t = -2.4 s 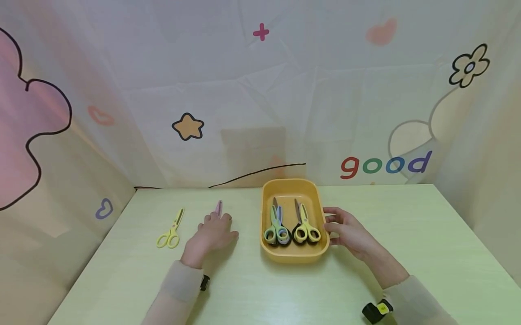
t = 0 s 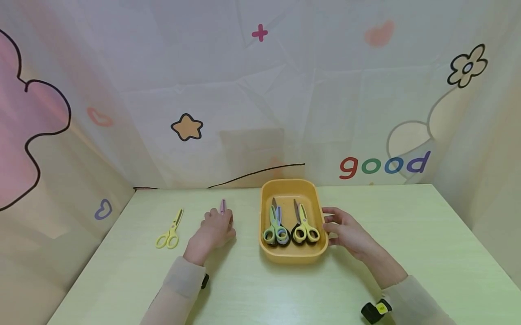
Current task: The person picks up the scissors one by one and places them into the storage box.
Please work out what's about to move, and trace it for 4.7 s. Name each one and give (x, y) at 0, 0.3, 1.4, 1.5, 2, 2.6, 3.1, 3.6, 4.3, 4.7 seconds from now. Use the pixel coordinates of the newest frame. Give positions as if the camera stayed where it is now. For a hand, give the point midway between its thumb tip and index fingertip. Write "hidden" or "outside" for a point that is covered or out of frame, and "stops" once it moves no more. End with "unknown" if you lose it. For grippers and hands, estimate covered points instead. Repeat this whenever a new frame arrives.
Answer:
pink scissors: (223, 212) (225, 209) (242, 201) (242, 200) (255, 198) (273, 201) (280, 207) (277, 214) (275, 218) (275, 218)
left hand: (235, 224) (238, 220) (255, 212) (256, 212) (267, 212) (283, 215) (289, 221) (289, 225) stops

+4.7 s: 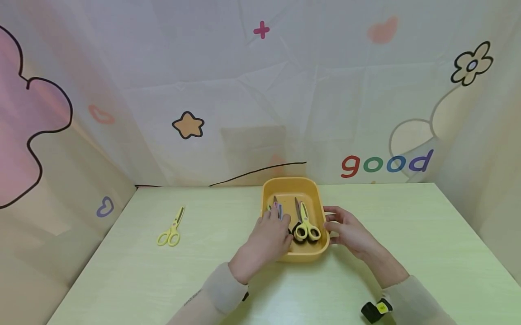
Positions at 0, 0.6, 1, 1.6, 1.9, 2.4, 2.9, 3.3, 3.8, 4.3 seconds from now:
yellow scissors: (174, 227) (174, 227) (174, 227) (174, 227) (174, 227) (174, 227) (177, 219) (179, 218) (194, 215) (213, 213)
left hand: (290, 224) (285, 220) (271, 217) (247, 213) (233, 217) (214, 218) (200, 218) (194, 222) (208, 220) (227, 218)

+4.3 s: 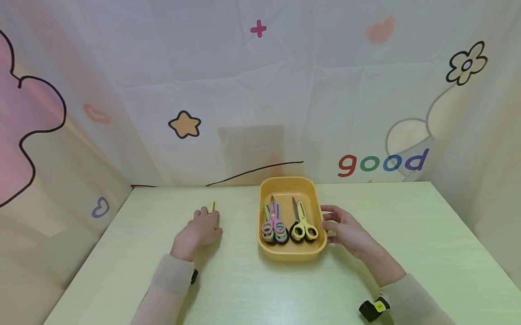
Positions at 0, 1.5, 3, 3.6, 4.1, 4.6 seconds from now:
yellow scissors: (210, 213) (212, 214) (246, 199) (271, 199) (282, 204) (277, 211)
left hand: (225, 218) (225, 226) (258, 211) (279, 213) (291, 217) (287, 220)

